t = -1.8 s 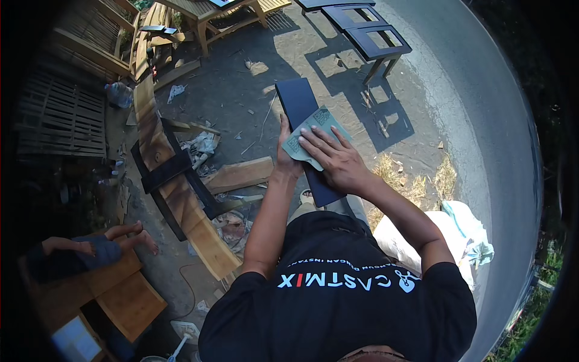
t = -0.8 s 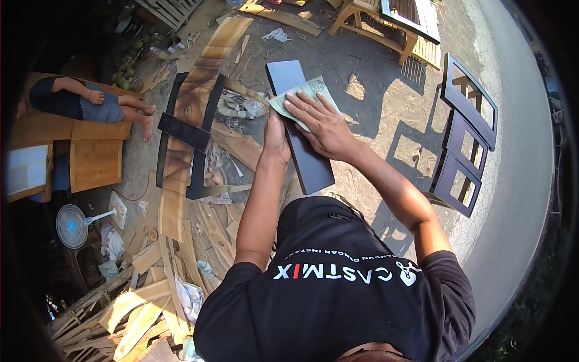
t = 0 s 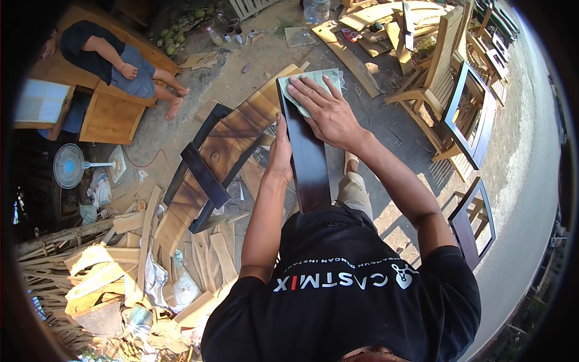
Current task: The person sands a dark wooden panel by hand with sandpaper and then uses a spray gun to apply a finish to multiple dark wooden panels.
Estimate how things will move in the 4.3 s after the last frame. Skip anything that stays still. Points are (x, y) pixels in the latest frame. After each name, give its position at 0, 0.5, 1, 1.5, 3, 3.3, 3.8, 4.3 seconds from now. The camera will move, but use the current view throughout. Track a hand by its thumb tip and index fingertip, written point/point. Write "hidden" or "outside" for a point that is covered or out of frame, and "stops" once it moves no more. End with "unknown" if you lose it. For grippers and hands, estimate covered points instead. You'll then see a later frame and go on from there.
dark blue-black wooden panel: (305, 145) (292, 108) (317, 116) (212, 178) (227, 103) (196, 122) (180, 199) (185, 194)
green-backed sandpaper sheet: (310, 91) (354, 66) (304, 52) (356, 99) (213, 62) (261, 130) (339, 107) (374, 114)
left hand: (277, 115)/(303, 110) (263, 94)/(274, 97) (291, 92)/(303, 94) (194, 173)/(190, 174) (202, 106)/(212, 87) (178, 130)/(186, 106) (189, 188)/(168, 185) (187, 139)/(185, 139)
right hand: (308, 120)/(291, 89) (368, 93)/(351, 70) (316, 67)/(289, 52) (357, 82)/(354, 87) (229, 86)/(204, 78) (290, 150)/(261, 150) (341, 83)/(334, 91) (381, 105)/(376, 110)

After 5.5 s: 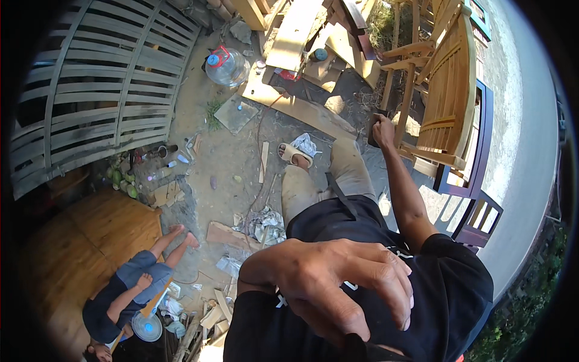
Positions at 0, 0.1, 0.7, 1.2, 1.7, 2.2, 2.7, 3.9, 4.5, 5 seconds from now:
green-backed sandpaper sheet: (373, 132) hidden hidden hidden (283, 45) (160, 162) (117, 180) (179, 161) (249, 215) (199, 206)
dark reddish-brown wooden panel: (353, 13) (353, 13) (357, 11) (361, 7) (241, 28) (167, 163) (188, 189) (217, 182) (184, 195) (187, 194)
left hand: (333, 353)/(354, 338) (340, 258)/(361, 246) (277, 182)/(274, 184) (279, 157)/(275, 163) (228, 31)/(251, 29) (140, 169)/(156, 141) (154, 195)/(159, 164) (173, 184)/(191, 149) (153, 203)/(161, 171) (150, 200)/(160, 169)
right hand: (378, 123)/(374, 115) (378, 111)/(378, 104) (355, 30)/(371, 31) (360, 24)/(374, 26) (270, 63)/(280, 50) (191, 164)/(144, 162) (144, 184)/(112, 199) (209, 163)/(173, 179) (278, 211)/(240, 219) (231, 219)/(200, 226)

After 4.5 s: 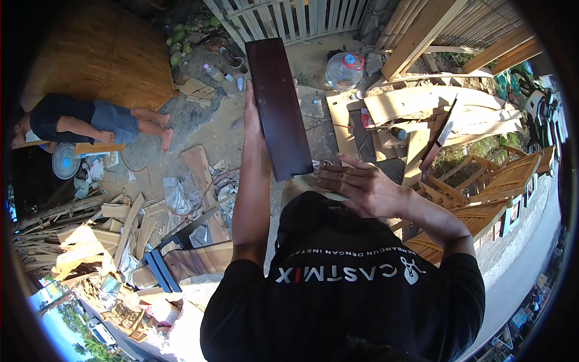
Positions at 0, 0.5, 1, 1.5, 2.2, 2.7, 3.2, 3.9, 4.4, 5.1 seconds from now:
green-backed sandpaper sheet: (327, 174) (296, 129) (314, 49) (345, 107) (309, 172) (296, 119) (304, 126) (330, 39) (339, 132) (310, 104)
dark reddish-brown wooden panel: (280, 109) (280, 110) (286, 124) (277, 110) (271, 102) (283, 123) (282, 117) (296, 137) (263, 117) (295, 129)
left hand: (247, 83)/(285, 75) (248, 78)/(285, 74) (256, 92)/(295, 90) (247, 79)/(284, 76) (239, 78)/(273, 72) (271, 97)/(290, 101) (271, 92)/(284, 90) (286, 107)/(302, 106) (231, 98)/(275, 85) (264, 111)/(292, 99)
right hand: (346, 191)/(324, 170) (302, 162)/(279, 140) (317, 77)/(297, 51) (351, 142)/(335, 104) (322, 204)/(296, 188) (315, 147)/(285, 124) (313, 161)/(288, 133) (340, 57)/(330, 31) (348, 153)/(334, 119) (311, 139)/(294, 112)

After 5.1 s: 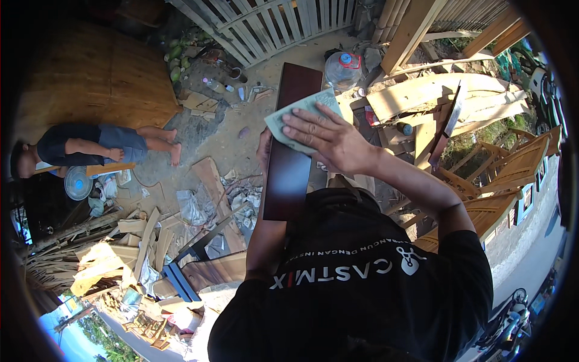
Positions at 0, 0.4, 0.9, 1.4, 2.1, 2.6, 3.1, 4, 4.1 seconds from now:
green-backed sandpaper sheet: (304, 119) (305, 112) (300, 170) (297, 180) (294, 138) (298, 130) (306, 128) (322, 63) (318, 78)
dark reddish-brown wooden panel: (292, 145) (297, 139) (286, 124) (280, 125) (285, 114) (295, 113) (284, 120) (298, 147) (298, 133)
left hand: (261, 129)/(287, 114) (269, 122)/(295, 108) (258, 104)/(289, 88) (253, 100)/(276, 86) (257, 94)/(284, 80) (268, 91)/(299, 81) (254, 102)/(282, 86) (286, 105)/(297, 97) (285, 104)/(294, 97)
right hand: (308, 154)/(288, 130) (311, 147)/(288, 121) (314, 201)/(284, 185) (313, 213)/(281, 202) (304, 175)/(278, 149) (311, 162)/(282, 142) (312, 164)/(292, 135) (333, 91)/(318, 57) (325, 110)/(307, 76)

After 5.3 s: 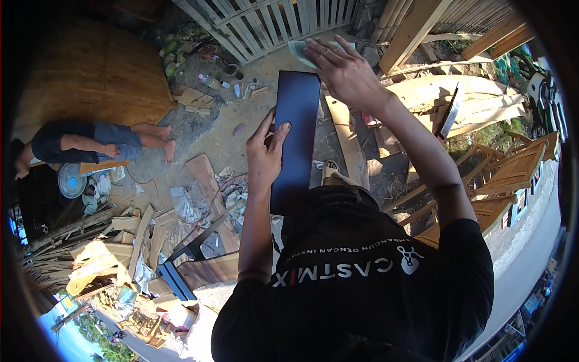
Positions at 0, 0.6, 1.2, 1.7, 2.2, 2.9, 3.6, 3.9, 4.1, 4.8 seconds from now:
green-backed sandpaper sheet: (318, 51) (293, 159) (289, 119) (292, 62) (287, 199) (278, 129) (392, 51) (317, 72) (323, 65) (296, 88)
dark reddish-brown wooden panel: (294, 142) (270, 122) (276, 140) (285, 148) (258, 130) (267, 127) (271, 114) (276, 121) (277, 121) (266, 134)
left hand: (276, 120)/(274, 109) (253, 106)/(268, 106) (243, 125)/(280, 110) (257, 128)/(292, 116) (226, 112)/(258, 92) (231, 116)/(262, 96) (274, 131)/(258, 107) (274, 140)/(260, 119) stops
right hand: (318, 76)/(305, 54) (308, 192)/(281, 170) (299, 144)/(276, 117) (292, 93)/(275, 69) (320, 214)/(284, 197) (289, 162)/(263, 138) (380, 72)/(362, 60) (333, 108)/(314, 76) (334, 113)/(312, 80) (334, 114)/(312, 81)

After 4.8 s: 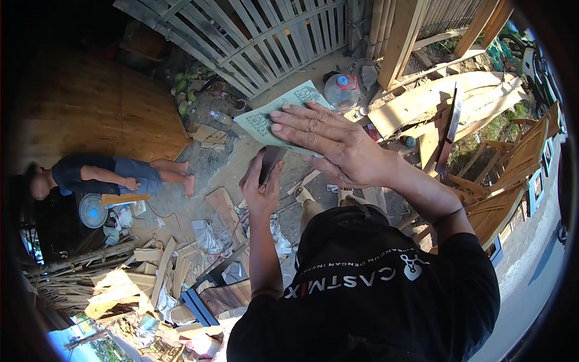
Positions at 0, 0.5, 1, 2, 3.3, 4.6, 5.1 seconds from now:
green-backed sandpaper sheet: (283, 118) (295, 116) (296, 140) (291, 150) (290, 117) (297, 130) (244, 117)
dark reddish-brown wooden panel: (271, 161) (292, 158) (286, 150) (291, 155) (291, 160) (286, 157) (267, 165)
left hand: (277, 163)/(264, 149) (277, 151)/(275, 134) (257, 136)/(264, 125) (275, 142)/(289, 137) (260, 152)/(283, 131) (260, 148)/(286, 130) (236, 163)/(255, 140)
right hand: (320, 135)/(295, 110) (307, 141)/(286, 118) (303, 168)/(285, 150) (311, 170)/(285, 155) (296, 153)/(276, 134) (312, 160)/(294, 142) (260, 139)/(240, 126)

